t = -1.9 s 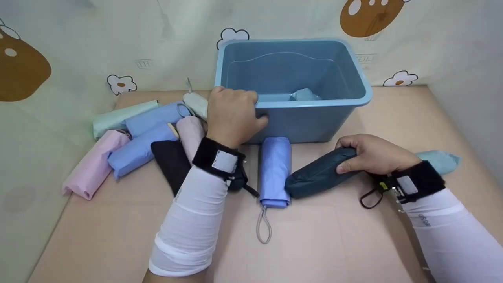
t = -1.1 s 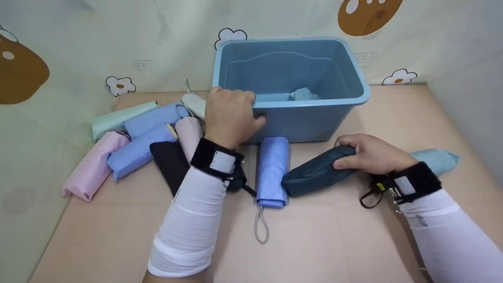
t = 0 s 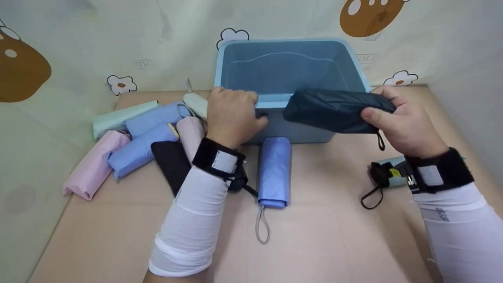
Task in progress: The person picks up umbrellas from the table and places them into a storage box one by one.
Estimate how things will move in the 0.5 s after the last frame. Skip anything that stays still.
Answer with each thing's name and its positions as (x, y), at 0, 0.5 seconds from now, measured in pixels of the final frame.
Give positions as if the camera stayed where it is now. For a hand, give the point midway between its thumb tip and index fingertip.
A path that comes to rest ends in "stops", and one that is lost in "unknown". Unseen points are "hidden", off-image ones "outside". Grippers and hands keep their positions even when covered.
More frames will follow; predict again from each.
dark teal folded umbrella: (338, 111) (340, 54)
right hand: (356, 110) (354, 62)

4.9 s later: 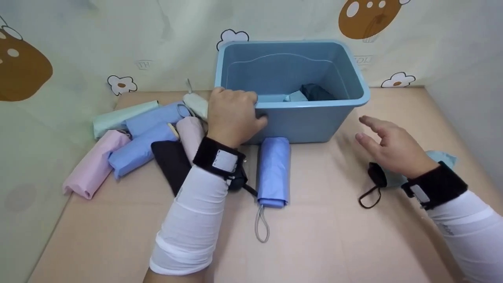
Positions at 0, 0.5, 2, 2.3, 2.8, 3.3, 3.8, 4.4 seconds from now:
light teal folded umbrella with black handle: (399, 178) (399, 178) (413, 162) (409, 165) (411, 164) (388, 143) (402, 90) (328, 72)
right hand: (355, 128) (355, 157) (364, 171) (374, 178) (376, 168) (370, 148) (405, 94) (331, 70)

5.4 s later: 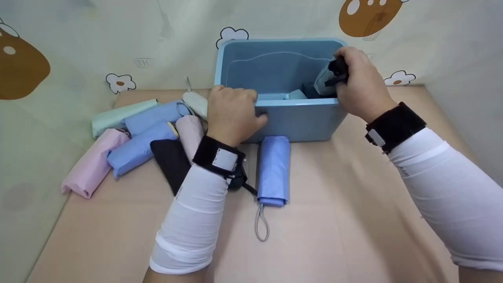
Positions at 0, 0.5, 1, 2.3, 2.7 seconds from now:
light teal folded umbrella with black handle: (327, 80) (325, 81) (321, 81) (268, 93) (268, 93)
right hand: (338, 70) (336, 73) (336, 82) (333, 76) (351, 65)

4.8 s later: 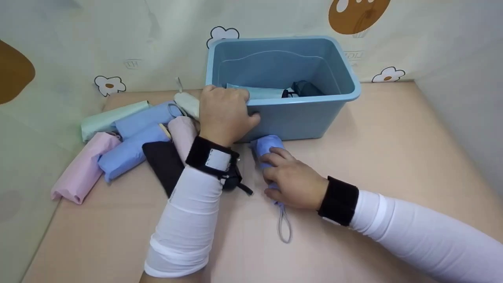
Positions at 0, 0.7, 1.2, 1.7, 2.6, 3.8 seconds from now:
periwinkle blue folded umbrella with grey strap: (273, 167) (283, 162) (294, 145) (302, 130) (304, 52) (305, 65)
right hand: (264, 190) (287, 167) (301, 151) (311, 137) (312, 66) (311, 67)

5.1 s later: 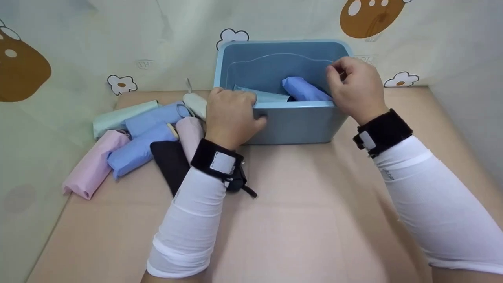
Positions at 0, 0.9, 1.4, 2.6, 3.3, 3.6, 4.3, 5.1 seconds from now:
dark green folded umbrella with black handle: (237, 178) (237, 178) (237, 178) (229, 144) (213, 94) (248, 72) (256, 63) (256, 69)
left hand: (252, 118) (245, 115) (235, 150) (224, 156) (198, 115) (227, 98) (244, 77) (251, 82)
right hand: (326, 73) (351, 101) stops

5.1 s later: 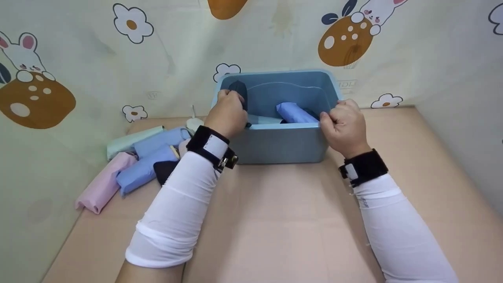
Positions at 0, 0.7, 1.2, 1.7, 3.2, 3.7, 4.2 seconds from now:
dark green folded umbrella with black handle: (238, 97) (251, 114) stops
black folded umbrella: (163, 171) (163, 171) (163, 171) (163, 171) (163, 171) (169, 184) (167, 182)
left hand: (240, 107) (243, 112) (245, 114) (244, 114) (191, 157) (191, 182) (174, 185)

